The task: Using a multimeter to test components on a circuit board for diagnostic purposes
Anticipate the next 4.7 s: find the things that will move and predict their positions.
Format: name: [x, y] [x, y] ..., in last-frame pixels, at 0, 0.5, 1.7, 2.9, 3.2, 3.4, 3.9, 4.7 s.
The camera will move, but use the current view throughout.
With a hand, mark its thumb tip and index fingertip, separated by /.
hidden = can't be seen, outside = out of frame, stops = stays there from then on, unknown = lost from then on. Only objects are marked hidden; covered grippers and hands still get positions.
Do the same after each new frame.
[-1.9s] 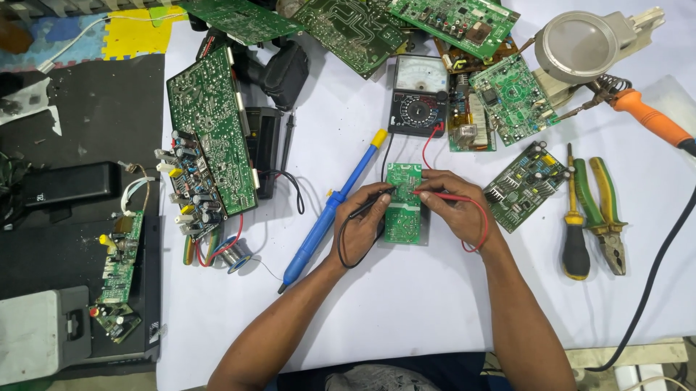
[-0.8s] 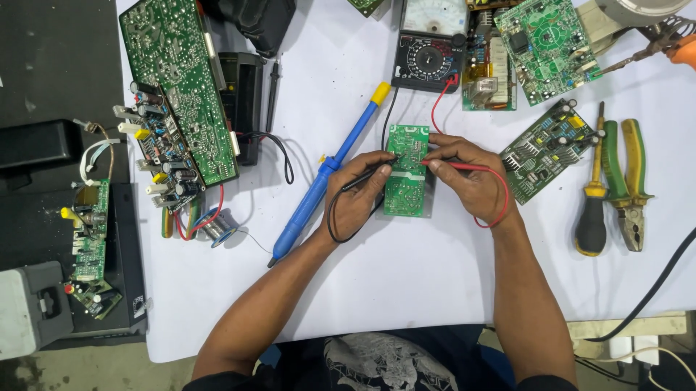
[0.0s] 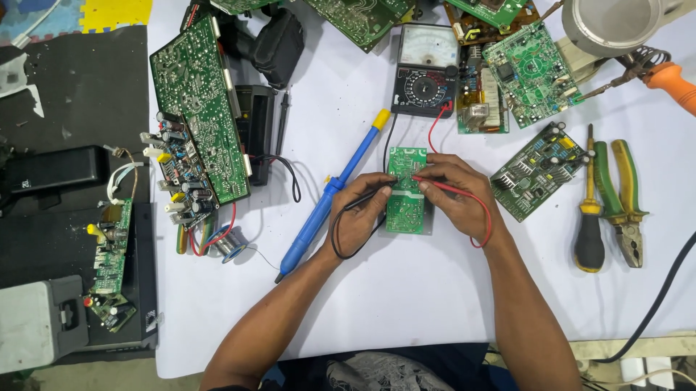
small green circuit board with white stripe: [407, 190] [407, 190] [404, 192] [404, 174] stops
red multimeter probe: [444, 187] [444, 184] [450, 184] [452, 166] stops
black multimeter probe: [369, 195] [365, 194] [360, 198] [366, 176] stops
left hand: [388, 186]/[393, 178] [385, 186]/[388, 179] [380, 187]/[385, 182] [384, 162]/[386, 158] stops
right hand: [422, 186]/[420, 175] [422, 182]/[420, 171] [427, 181]/[424, 174] [427, 163]/[425, 155] stops

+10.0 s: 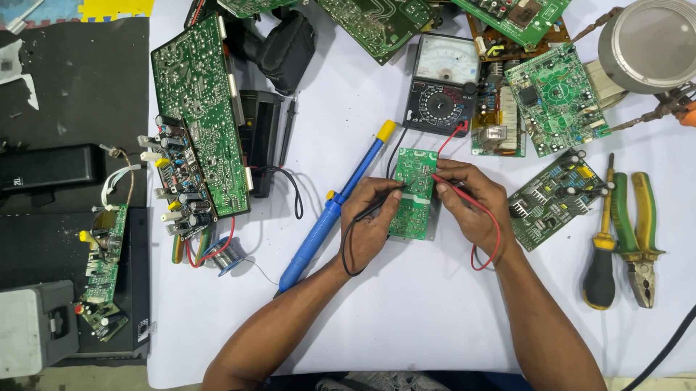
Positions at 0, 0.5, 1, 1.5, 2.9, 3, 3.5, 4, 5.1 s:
right hand: [440, 186]/[439, 176] [438, 192]/[436, 182] [440, 191]/[437, 183] [438, 191]/[436, 181] [434, 194]/[433, 181] [434, 194]/[433, 181] [430, 198]/[426, 187] stops

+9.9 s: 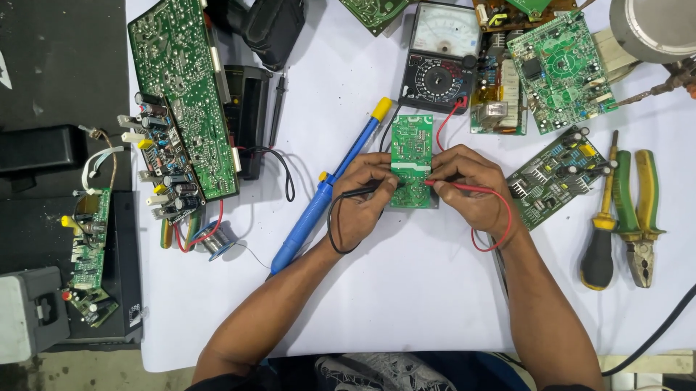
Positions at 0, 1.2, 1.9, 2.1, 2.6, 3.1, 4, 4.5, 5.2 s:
small green circuit board with white stripe: [412, 163] [411, 163] [410, 160] [410, 162] [410, 162] [413, 163] [416, 152] stops
red multimeter probe: [460, 187] [463, 178] [464, 173] [464, 175] [465, 181] [465, 187] [463, 182] stops

